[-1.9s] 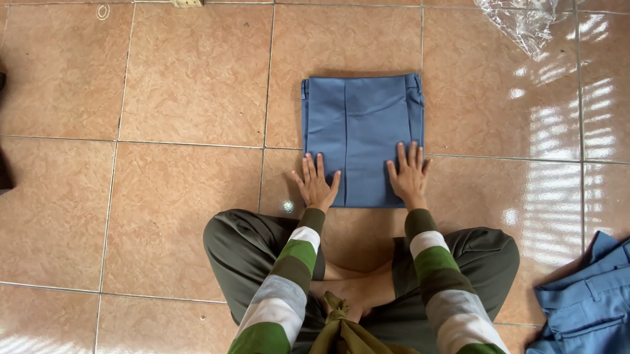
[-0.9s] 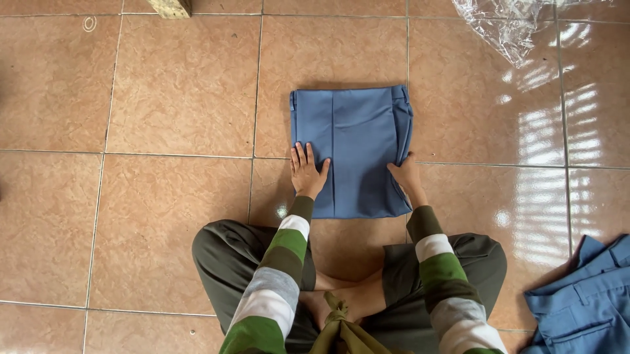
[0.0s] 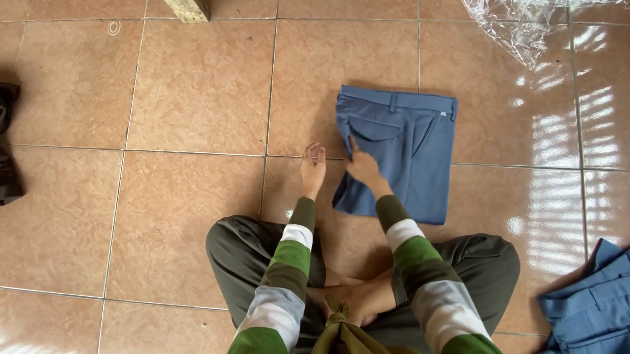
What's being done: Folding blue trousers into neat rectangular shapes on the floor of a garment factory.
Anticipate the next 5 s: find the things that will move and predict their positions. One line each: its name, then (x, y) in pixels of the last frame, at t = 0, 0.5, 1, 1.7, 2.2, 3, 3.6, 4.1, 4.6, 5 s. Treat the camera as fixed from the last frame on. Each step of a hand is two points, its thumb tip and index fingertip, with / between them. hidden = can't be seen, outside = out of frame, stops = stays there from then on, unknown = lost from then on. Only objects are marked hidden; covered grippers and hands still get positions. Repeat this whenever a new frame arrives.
blue trousers: (396, 154) (375, 152) (375, 152) (375, 152) (375, 152) (380, 158) (381, 155) (303, 138) (161, 205) (126, 284)
left hand: (323, 147)/(318, 142) (364, 173)/(359, 151) (346, 164)/(330, 144) (359, 145)/(349, 123) (375, 128)/(364, 108) (354, 148)/(333, 151) (345, 147)/(338, 142) (248, 147)/(245, 141) (109, 246)/(105, 241) (93, 334)/(87, 334)
right hand: (347, 161)/(354, 138) (367, 164)/(376, 146) (403, 164)/(421, 148) (401, 143)/(415, 124) (389, 119)/(402, 105) (406, 156)/(421, 155) (407, 152)/(425, 143) (322, 134)/(338, 113) (172, 188)/(177, 163) (130, 256)/(129, 233)

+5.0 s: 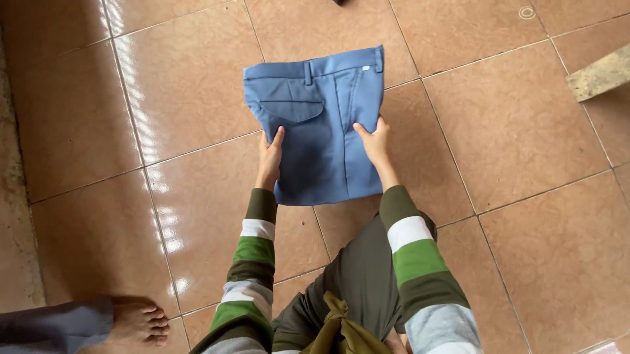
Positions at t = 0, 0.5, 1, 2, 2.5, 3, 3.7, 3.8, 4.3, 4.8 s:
blue trousers: (321, 130) (284, 134) stops
left hand: (280, 127)/(275, 120) (264, 156)/(233, 142) (264, 160)/(237, 149) (274, 158)/(241, 150) (308, 147)/(286, 128) (425, 150)/(412, 124) (538, 289)/(545, 259) (542, 312)/(550, 282) outside outside
right hand: (353, 125)/(370, 113) (303, 177)/(307, 156) (327, 166)/(342, 149) (329, 158)/(338, 138) (341, 158)/(354, 136) (430, 166)/(461, 149) (539, 321)/(582, 335) (543, 347)/outside outside outside

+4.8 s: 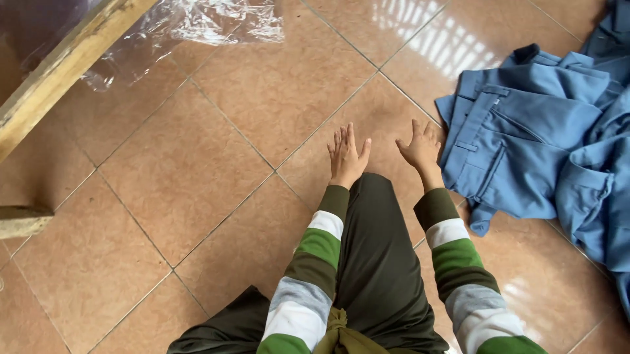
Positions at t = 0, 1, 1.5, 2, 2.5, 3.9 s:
blue trousers: (532, 148) (495, 157) (435, 131) (412, 138) (364, 91) (212, 187)
left hand: (369, 142)/(350, 123) (421, 165)/(402, 151) (351, 133)/(332, 119) (321, 159)/(309, 135) (312, 147)/(307, 139) (199, 221)/(179, 220)
right hand: (397, 142)/(414, 122) (413, 162)/(415, 145) (399, 146)/(381, 150) (462, 134)/(424, 140) (347, 84)/(363, 84) (217, 191)/(214, 146)

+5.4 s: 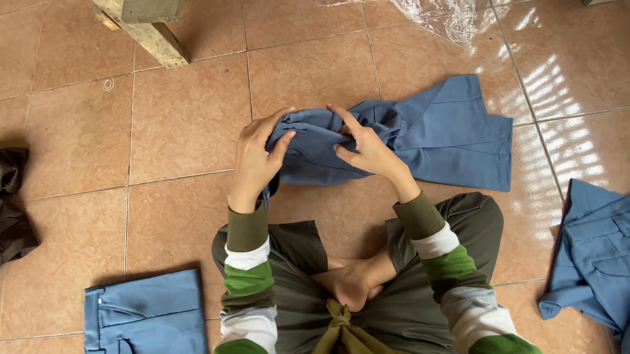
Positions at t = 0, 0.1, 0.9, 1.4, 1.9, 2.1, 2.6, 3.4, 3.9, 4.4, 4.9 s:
blue trousers: (384, 138) (384, 136) (370, 140) (372, 138) (392, 145) (393, 148) (387, 153) (383, 154) (378, 159) (390, 152) (381, 146)
left hand: (292, 132)/(292, 109) (287, 127)/(291, 107) (260, 128)/(251, 115) (261, 114)/(250, 111) (312, 156)/(319, 147) (327, 157)/(300, 136) (286, 167)/(284, 153) (291, 155)/(283, 172) (306, 154)/(300, 146) (313, 146)/(307, 137) (268, 143)/(263, 136)
right hand: (336, 148)/(332, 106) (346, 147)/(341, 110) (365, 144)/(363, 131) (431, 95)/(428, 87) (331, 165)/(321, 131) (331, 167)/(323, 139) (399, 126)/(391, 121) (395, 110)/(393, 126) (364, 118)/(366, 136) (308, 160)/(303, 129) (341, 175)/(337, 151)

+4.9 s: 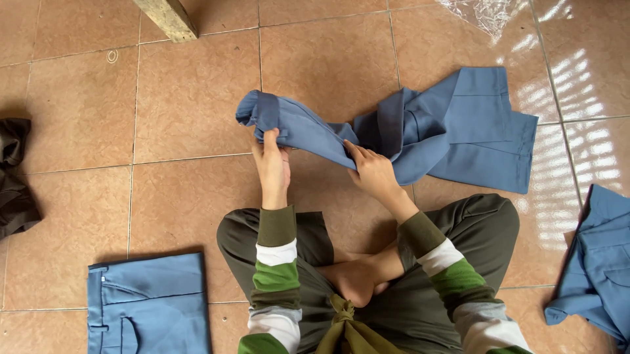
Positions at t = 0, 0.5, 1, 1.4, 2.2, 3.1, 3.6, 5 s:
blue trousers: (394, 138) (373, 140) (366, 128) (366, 50) (359, 136) (326, 147) (326, 146) (314, 160)
left hand: (276, 129)/(271, 121) (210, 112)/(205, 105) (206, 97)/(202, 94) (196, 104)/(195, 98) (339, 175)/(341, 150) (224, 146)/(230, 119) (210, 155)/(217, 140) (204, 167)/(204, 169)
right hand: (350, 165)/(347, 141) (364, 159)/(372, 155) (399, 104)/(409, 108) (445, 66)/(452, 71) (344, 164)/(345, 163) (398, 171)/(399, 155) (420, 147)/(419, 142) (416, 140)/(417, 136)

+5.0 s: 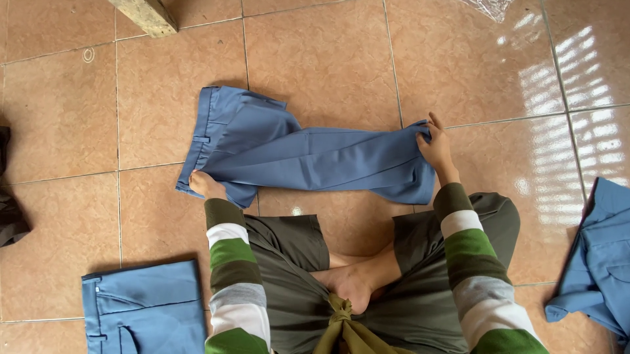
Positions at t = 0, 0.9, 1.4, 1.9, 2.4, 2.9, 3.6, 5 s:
blue trousers: (310, 157) (325, 121) (336, 129) (334, 133) (319, 137) (306, 142) (309, 138) (309, 138)
left hand: (194, 168)/(194, 170) (186, 137)/(185, 125) (296, 194)/(300, 186) (277, 164)/(261, 160) (249, 157)/(224, 155) (234, 160)/(204, 160) (313, 164)/(286, 150) (304, 168)/(280, 154)
right hand: (417, 134)/(418, 129) (480, 58)/(486, 54) (488, 122)/(494, 116) (437, 143)/(438, 125) (418, 150)/(424, 137) (421, 153)/(428, 141) (390, 153)/(404, 133) (414, 112)/(424, 96)

